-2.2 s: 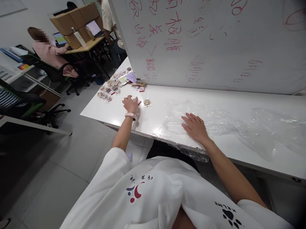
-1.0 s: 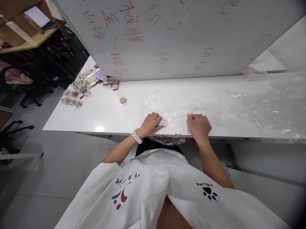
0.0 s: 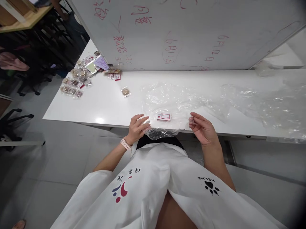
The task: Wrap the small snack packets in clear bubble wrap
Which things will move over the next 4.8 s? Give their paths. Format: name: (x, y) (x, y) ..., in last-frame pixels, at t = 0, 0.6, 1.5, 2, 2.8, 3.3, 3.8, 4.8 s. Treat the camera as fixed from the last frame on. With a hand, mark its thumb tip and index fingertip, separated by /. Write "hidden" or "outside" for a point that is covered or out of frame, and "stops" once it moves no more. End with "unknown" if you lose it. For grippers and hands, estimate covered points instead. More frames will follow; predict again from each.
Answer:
small red and white snack packet: (164, 116) (164, 113) (164, 117) (162, 111) (163, 110) (163, 112) (163, 114) (171, 110)
clear plastic wrap sheet: (170, 111) (171, 101) (171, 104) (171, 104) (180, 106) (187, 108) (166, 103) (172, 103)
left hand: (149, 125)/(150, 124) (157, 117)/(158, 111) (160, 120)/(161, 114) (156, 105)/(156, 102) (163, 109)/(164, 105) (164, 117)/(171, 108) (167, 117)/(166, 112) (173, 103)/(171, 103)
right hand: (193, 118)/(191, 114) (175, 118)/(172, 110) (167, 120)/(166, 114) (170, 108)/(167, 105) (165, 115)/(159, 110) (189, 115)/(191, 117) (166, 112)/(163, 113) (175, 109)/(175, 106)

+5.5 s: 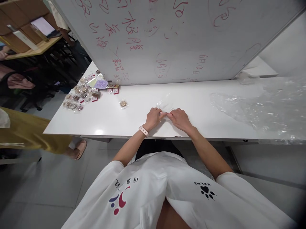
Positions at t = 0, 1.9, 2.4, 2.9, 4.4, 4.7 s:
small red and white snack packet: (166, 114) (280, 44) hidden hidden hidden hidden
clear plastic wrap sheet: (165, 111) (279, 45) (243, 73) stops
clear plastic wrap sheet: (256, 109) (256, 109) (256, 109) (235, 105) (199, 91) (185, 113)
left hand: (166, 112)/(162, 115) (176, 106)/(178, 105) (177, 105)/(179, 105) (167, 112)/(164, 106) (104, 124)/(103, 125) (127, 139)/(125, 142)
right hand: (167, 114)/(169, 117) (298, 28)/(302, 25) (237, 80)/(242, 76) (161, 129)/(158, 120) unknown

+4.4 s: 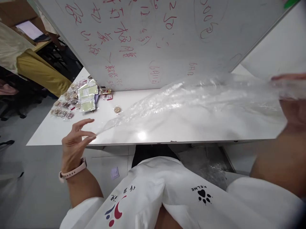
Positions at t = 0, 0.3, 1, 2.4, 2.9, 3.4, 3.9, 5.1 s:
clear plastic wrap sheet: (191, 99) (179, 117) (170, 122) (170, 122) (170, 122) (170, 122) (170, 122) (168, 116)
green and silver snack packet: (87, 103) (87, 103) (87, 103) (83, 88) (93, 88) (115, 94) (157, 119) (153, 119)
left hand: (98, 134)/(95, 135) (122, 148)/(120, 151) (129, 135)/(129, 127) (80, 96)/(70, 87) (90, 97)/(88, 89) (118, 105)/(110, 90) (153, 134)/(148, 116) (144, 121)/(143, 119)

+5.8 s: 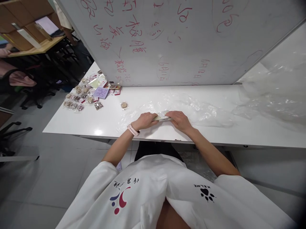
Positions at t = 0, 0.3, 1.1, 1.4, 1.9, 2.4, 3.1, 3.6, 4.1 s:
clear plastic wrap sheet: (177, 114) (181, 120) (185, 120) (194, 121) (194, 123) (161, 117) (162, 113) (161, 117) (160, 117)
green and silver snack packet: (162, 117) (162, 120) (158, 119) (162, 119) (167, 123) (169, 127) (165, 115) (165, 121) (160, 118)
left hand: (159, 122)/(157, 121) (156, 117)/(152, 117) (141, 124)/(142, 121) (163, 118)/(161, 112) (168, 133)/(167, 119) (166, 134)/(166, 124) (165, 112)/(161, 113) (164, 128)/(162, 120) (154, 113)/(152, 113)
right hand: (171, 119)/(166, 117) (169, 116)/(168, 114) (163, 126)/(160, 118) (163, 125)/(160, 118) (190, 126)/(192, 122) (160, 116)/(157, 116) (170, 114)/(171, 107) (168, 128)/(168, 117) (162, 111)/(164, 108)

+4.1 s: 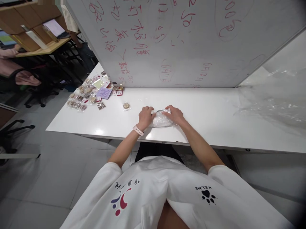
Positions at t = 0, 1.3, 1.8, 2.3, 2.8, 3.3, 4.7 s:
clear plastic wrap sheet: (162, 118) (168, 126) (255, 88) (255, 79) (253, 85) stops
green and silver snack packet: (162, 119) (168, 128) (254, 89) (255, 79) (253, 85) stops
clear plastic wrap sheet: (275, 101) (275, 101) (275, 101) (275, 101) outside outside hidden
left hand: (155, 114)/(154, 114) (168, 121)/(161, 125) (156, 128)/(158, 121) stops
right hand: (163, 112)/(165, 109) (173, 126)/(164, 118) (259, 91)/(262, 92) (257, 75)/(268, 77) (274, 116)/outside (266, 104)/(288, 102) unknown

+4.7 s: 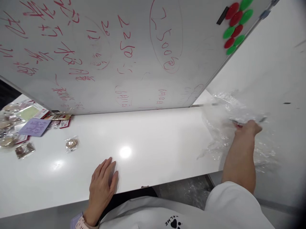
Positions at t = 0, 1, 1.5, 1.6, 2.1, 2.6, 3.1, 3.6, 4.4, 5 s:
clear plastic wrap sheet: hidden (240, 129) (204, 125) (195, 124) (141, 119) (131, 146) (145, 159) (135, 169) (145, 152) (158, 151)
left hand: (115, 172)/(115, 162) (116, 172)/(116, 161) (115, 173)/(116, 164) (116, 174)/(116, 164) (129, 187)/(120, 166) outside outside outside outside (63, 196)/(60, 205)

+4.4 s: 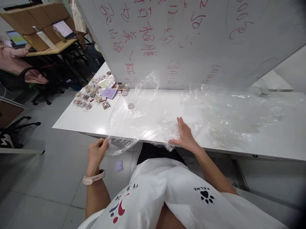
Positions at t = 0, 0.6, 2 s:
clear plastic wrap sheet: (189, 118) (206, 115) (171, 115)
purple packet: (109, 92) (109, 92) (92, 73)
left hand: (108, 138)/(107, 147) (132, 131)/(130, 135) (89, 75)/(91, 76)
right hand: (168, 138)/(176, 117) (263, 98)/(263, 85) (156, 116)/(155, 108)

